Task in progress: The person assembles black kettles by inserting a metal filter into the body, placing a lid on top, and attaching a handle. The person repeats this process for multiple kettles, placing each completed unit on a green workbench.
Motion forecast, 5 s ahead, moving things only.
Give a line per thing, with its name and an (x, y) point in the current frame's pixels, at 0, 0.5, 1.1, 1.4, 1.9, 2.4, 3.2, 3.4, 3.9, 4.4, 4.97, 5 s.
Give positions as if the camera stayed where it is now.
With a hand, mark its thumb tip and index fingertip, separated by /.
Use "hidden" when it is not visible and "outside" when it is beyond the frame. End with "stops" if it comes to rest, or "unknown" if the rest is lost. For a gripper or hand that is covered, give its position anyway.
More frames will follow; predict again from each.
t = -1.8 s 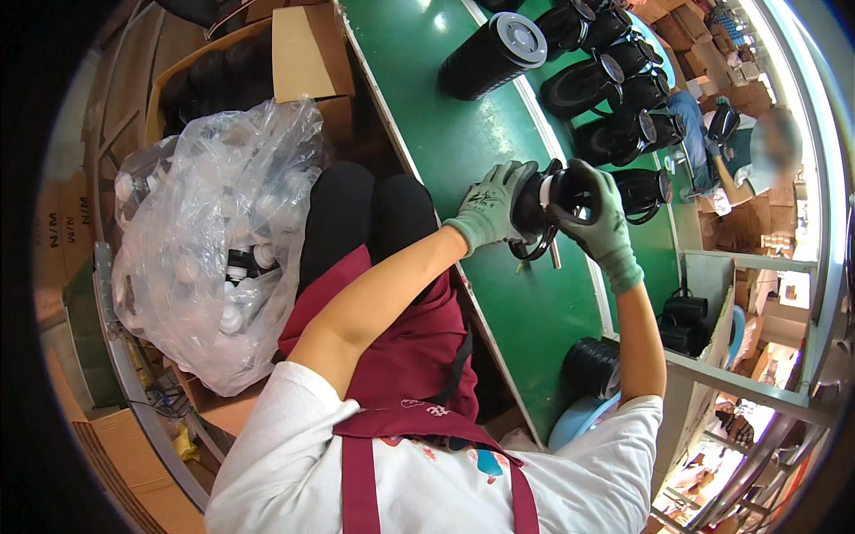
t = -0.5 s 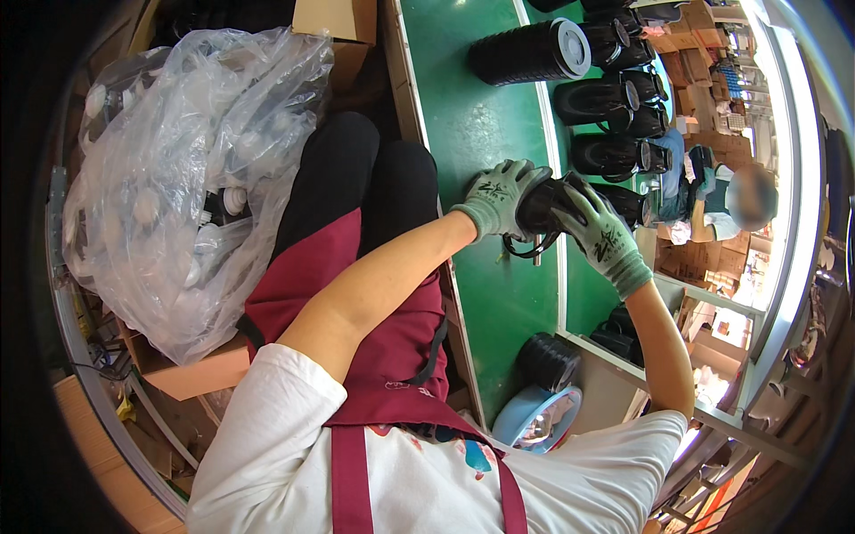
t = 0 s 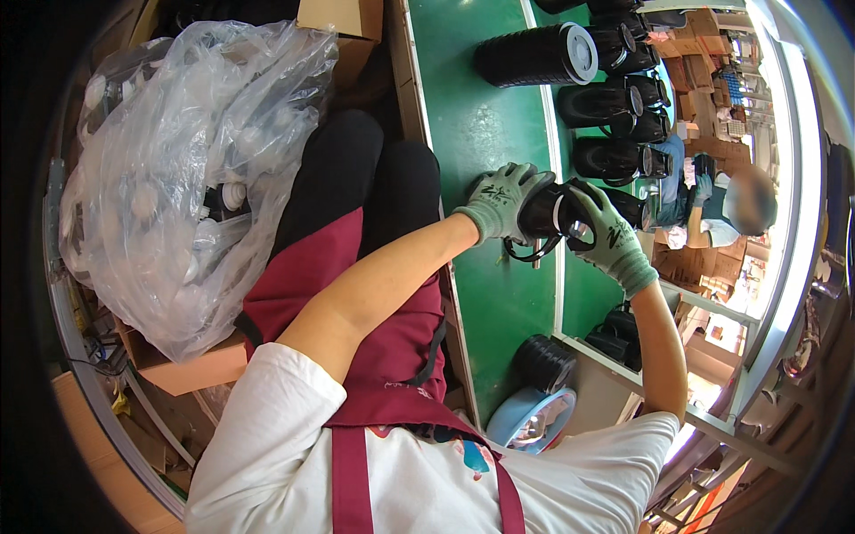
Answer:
black kettle: (532, 210) (530, 209) (530, 212) (528, 212) (527, 211) (547, 207) (608, 240) stops
black and white stopper lid: (572, 211) (570, 211) (569, 209) (562, 216) (560, 216) (590, 226) (643, 249) stops
black kettle: hidden hidden hidden hidden hidden hidden hidden (596, 352) (611, 311) (519, 300) (394, 313) (387, 309)
left hand: (526, 239)/(549, 175) (527, 238)/(550, 175) (525, 241)/(542, 175) (524, 241)/(535, 172) (518, 244)/(531, 174) (568, 291)/(611, 241) (456, 270)/(473, 210) (451, 275)/(467, 219) (466, 262)/(479, 217) (439, 335)/(498, 333) (342, 323)/(354, 271) (339, 317)/(351, 268)
right hand: (572, 243)/(572, 185) (572, 225)/(603, 176) (551, 208)/(584, 191) (542, 227)/(569, 181) (534, 233)/(569, 186) (564, 227)/(595, 212) (641, 270)/(644, 284) (615, 333)/(618, 342) (618, 310)/(631, 313) (565, 306)/(559, 296) (459, 256)/(442, 279) (460, 255)/(442, 277)

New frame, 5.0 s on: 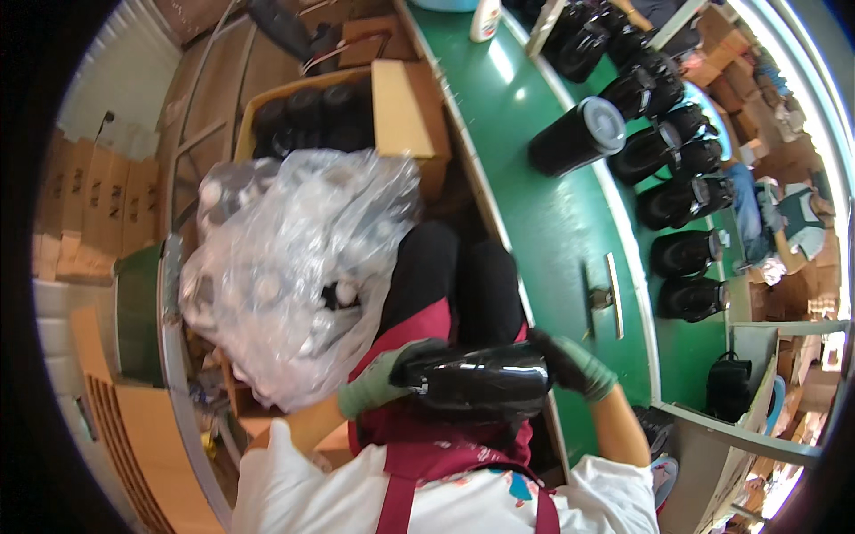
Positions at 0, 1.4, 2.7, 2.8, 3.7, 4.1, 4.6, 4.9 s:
black kettle: (474, 382) (510, 160) (446, 337) (446, 338) (453, 359) (441, 349) (452, 349) (444, 347)
stack of black round base caps: (576, 136) (580, 191) (580, 230) stops
black round base cap: hidden hidden (548, 345) (541, 347) (541, 361) (540, 352) (544, 345) (541, 337)
left hand: (430, 384)/(442, 346) (496, 154)/(523, 162) (395, 317)/(414, 294) (397, 322)/(416, 299) (417, 337)/(431, 318) (380, 334)/(404, 329) (395, 327)/(413, 307) (388, 327)/(410, 314)
right hand: (536, 332)/(523, 354) (584, 203)/(582, 194) (554, 378)/(550, 303) (554, 383)/(550, 304) (546, 372)/(565, 317) (554, 371)/(546, 309) (557, 338)/(539, 305) (562, 332)/(537, 302)

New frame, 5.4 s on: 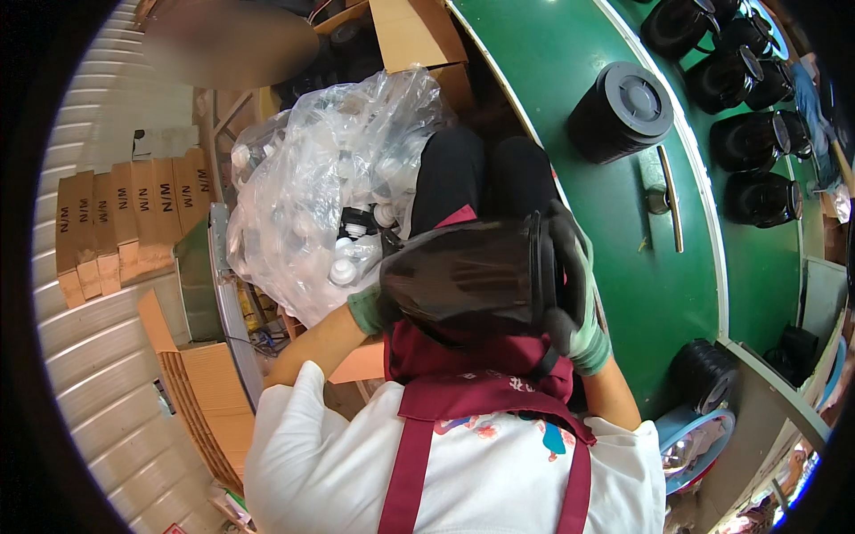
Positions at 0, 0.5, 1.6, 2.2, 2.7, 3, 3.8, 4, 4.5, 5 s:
black kettle: (462, 276) (459, 303) (481, 286) (474, 269) (565, 267) (582, 278) (488, 251) (484, 259) (480, 260) (511, 263)
black round base cap: (542, 271) (517, 318) (580, 276) (577, 260) hidden hidden (504, 206) (497, 228) (482, 228) (518, 228)
metal T-handle wrench: (665, 199) (665, 199) (665, 199) (665, 199) (665, 199) (665, 199) (665, 199) (663, 197) (525, 172) (494, 179)
left hand: (427, 262)/(454, 247) (456, 267)/(486, 262) (437, 270)/(445, 233) (415, 256)/(431, 224) (517, 352)/(518, 279) (541, 346)/(523, 296) (486, 285)/(473, 211) (491, 287)/(472, 218) (471, 273)/(447, 214) (495, 208)/(471, 173)
right hand: (535, 307)/(558, 218) (513, 371)/(517, 274) (574, 240)/(555, 206) (567, 253)/(557, 204) (580, 240)/(546, 209) (564, 263)/(533, 234) (512, 251)/(521, 197) (653, 213)/(676, 192) (582, 205)/(570, 179) (515, 181)/(482, 156)

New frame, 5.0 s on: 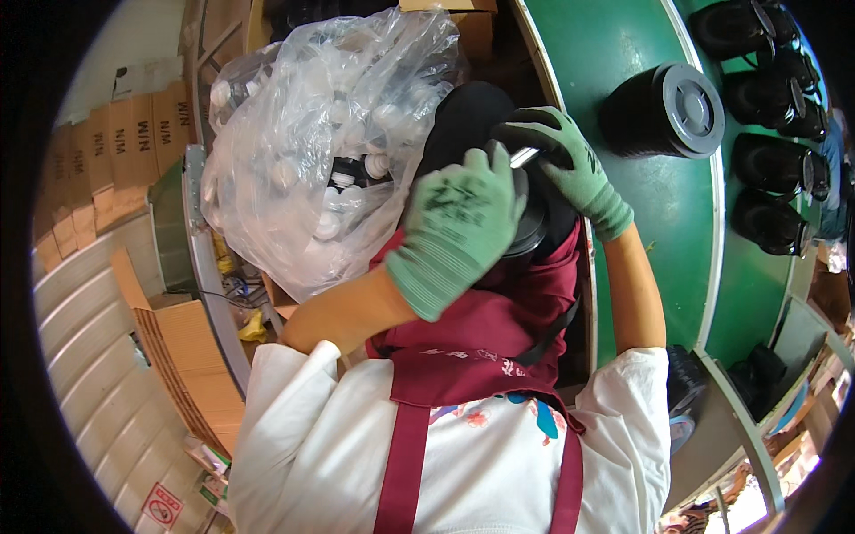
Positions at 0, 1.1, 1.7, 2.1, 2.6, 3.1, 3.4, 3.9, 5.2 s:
metal T-handle wrench: (518, 160) (482, 192) (495, 179) (503, 235) (512, 221) (516, 205) (529, 191) (504, 220) (539, 206)
left hand: (514, 194)/(492, 148) (451, 131)/(459, 136) (484, 136)/(467, 78) (478, 178)/(466, 100) (513, 200)/(513, 173) (506, 229)/(491, 183) (480, 231)/(471, 186) (438, 227)/(464, 191) (579, 310)/(610, 269)
right hand: (538, 162)/(506, 128) (526, 245)/(502, 212) (479, 120)/(478, 70) (502, 197)/(489, 162) (502, 185)/(503, 143) (498, 176)/(490, 145) (576, 93)/(543, 74) (571, 137)/(547, 194) (448, 180)/(422, 165)

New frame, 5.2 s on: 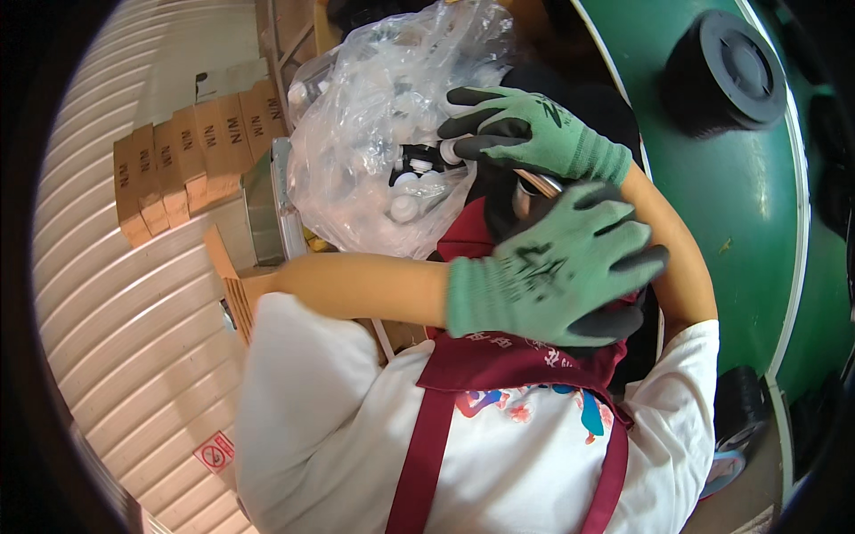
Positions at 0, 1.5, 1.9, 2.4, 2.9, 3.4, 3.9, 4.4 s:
black kettle: (508, 216) (540, 227) (554, 228) (598, 226) (748, 219) (741, 221) (741, 221) (748, 225)
black round base cap: (514, 207) (550, 199) (570, 198) hidden hidden hidden hidden hidden
metal T-handle wrench: (537, 187) (609, 197) (767, 276) (755, 312) stops
black and white stopper lid: hidden hidden hidden hidden hidden (442, 159) (543, 253) (791, 285)
left hand: (615, 311)/(649, 266) (544, 274)/(548, 178) (565, 249)/(560, 200) (554, 194)/(566, 152) (458, 140)/(450, 134) (470, 151)/(449, 134) (510, 246)/(544, 215) (720, 263)/(752, 157)
right hand: (486, 165)/(460, 151) (687, 150)/(656, 168) (777, 298)/(761, 295) (601, 345)/(676, 249) (751, 284)/(758, 268) (713, 303)/(757, 300) (522, 308)/(563, 230) (759, 310)/(827, 260)

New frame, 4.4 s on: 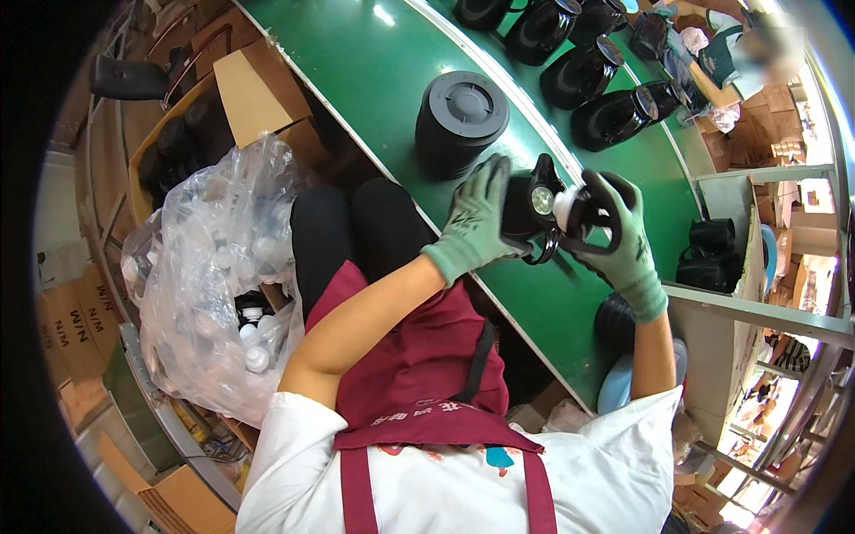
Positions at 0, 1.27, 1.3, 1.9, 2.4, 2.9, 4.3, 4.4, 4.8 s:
black and white stopper lid: (577, 211) (560, 196) (561, 196) (563, 193) (567, 193) (562, 194) (566, 191) stops
left hand: (522, 246)/(503, 161) (542, 239)/(526, 163) stops
right hand: (568, 245)/(593, 174) (574, 228)/(541, 160) (571, 230)/(549, 155) (584, 221)/(545, 202) (575, 228)/(559, 157) (571, 238)/(547, 158) (584, 212)/(548, 209) (583, 214)/(546, 209) (567, 218)/(566, 159)

